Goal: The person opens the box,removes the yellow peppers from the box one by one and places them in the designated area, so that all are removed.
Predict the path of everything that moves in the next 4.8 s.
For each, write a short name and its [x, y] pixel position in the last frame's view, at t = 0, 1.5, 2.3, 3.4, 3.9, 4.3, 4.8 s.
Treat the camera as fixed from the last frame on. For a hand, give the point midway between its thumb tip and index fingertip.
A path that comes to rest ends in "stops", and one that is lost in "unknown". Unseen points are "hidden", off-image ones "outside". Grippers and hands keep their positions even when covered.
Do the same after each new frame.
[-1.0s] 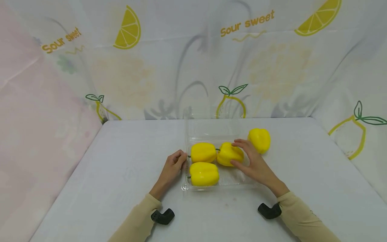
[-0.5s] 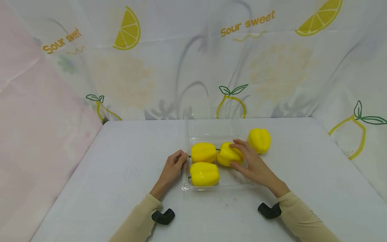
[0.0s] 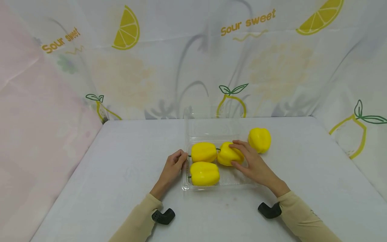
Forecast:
yellow bell pepper: [230, 154] [232, 154] [232, 153] [235, 148] [239, 145] [244, 142] [248, 140]
right hand: [228, 156] [228, 156] [230, 155] [235, 151] [241, 146] [246, 142] [250, 139]

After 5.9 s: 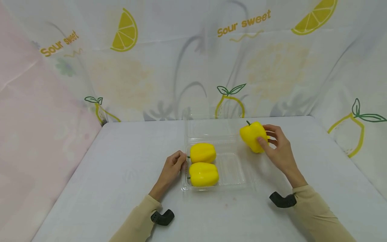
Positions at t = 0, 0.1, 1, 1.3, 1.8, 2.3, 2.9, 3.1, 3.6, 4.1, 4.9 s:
yellow bell pepper: [254, 136] [255, 135] [263, 131] [267, 131] [273, 129] [277, 128] [280, 130] [280, 131] [281, 134] [280, 136] [278, 137]
right hand: [258, 132] [259, 132] [269, 128] [273, 127] [279, 125] [285, 125] [288, 127] [288, 128] [288, 130] [287, 132] [284, 134]

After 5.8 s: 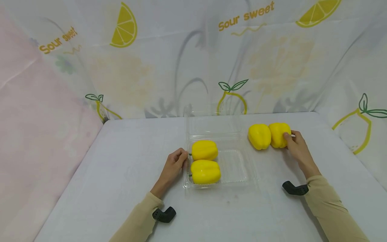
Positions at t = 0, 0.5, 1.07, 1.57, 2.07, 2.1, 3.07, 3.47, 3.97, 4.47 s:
right hand: [286, 132] [286, 132] [286, 132] [291, 127] [290, 123] [290, 122] [282, 123] [279, 123] [274, 124] [270, 126]

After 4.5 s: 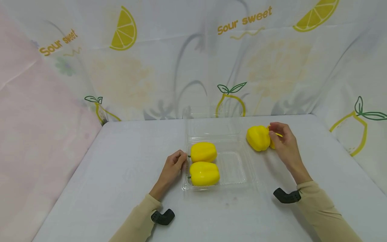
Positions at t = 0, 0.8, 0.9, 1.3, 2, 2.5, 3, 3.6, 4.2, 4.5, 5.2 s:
right hand: [269, 128] [263, 129] [262, 130] [260, 131] [254, 134] [249, 137] [242, 142] [230, 153] [218, 164] [210, 169] [199, 175]

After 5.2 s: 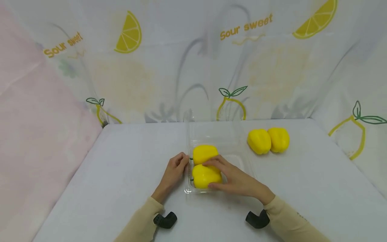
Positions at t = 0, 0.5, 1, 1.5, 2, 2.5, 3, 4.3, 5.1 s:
yellow bell pepper: [207, 177] [207, 176] [206, 174] [208, 172] [208, 173] [209, 173] [209, 171] [218, 167] [221, 165]
right hand: [202, 177] [202, 176] [204, 171] [206, 167] [206, 168] [207, 168] [207, 168] [215, 164] [219, 161]

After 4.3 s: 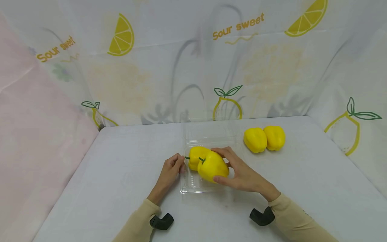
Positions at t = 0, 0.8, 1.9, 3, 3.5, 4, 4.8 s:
yellow bell pepper: [213, 167] [217, 165] [223, 161] [230, 159] [234, 157] [238, 156] [247, 151]
right hand: [210, 165] [214, 161] [219, 158] [225, 153] [229, 153] [233, 152] [243, 146]

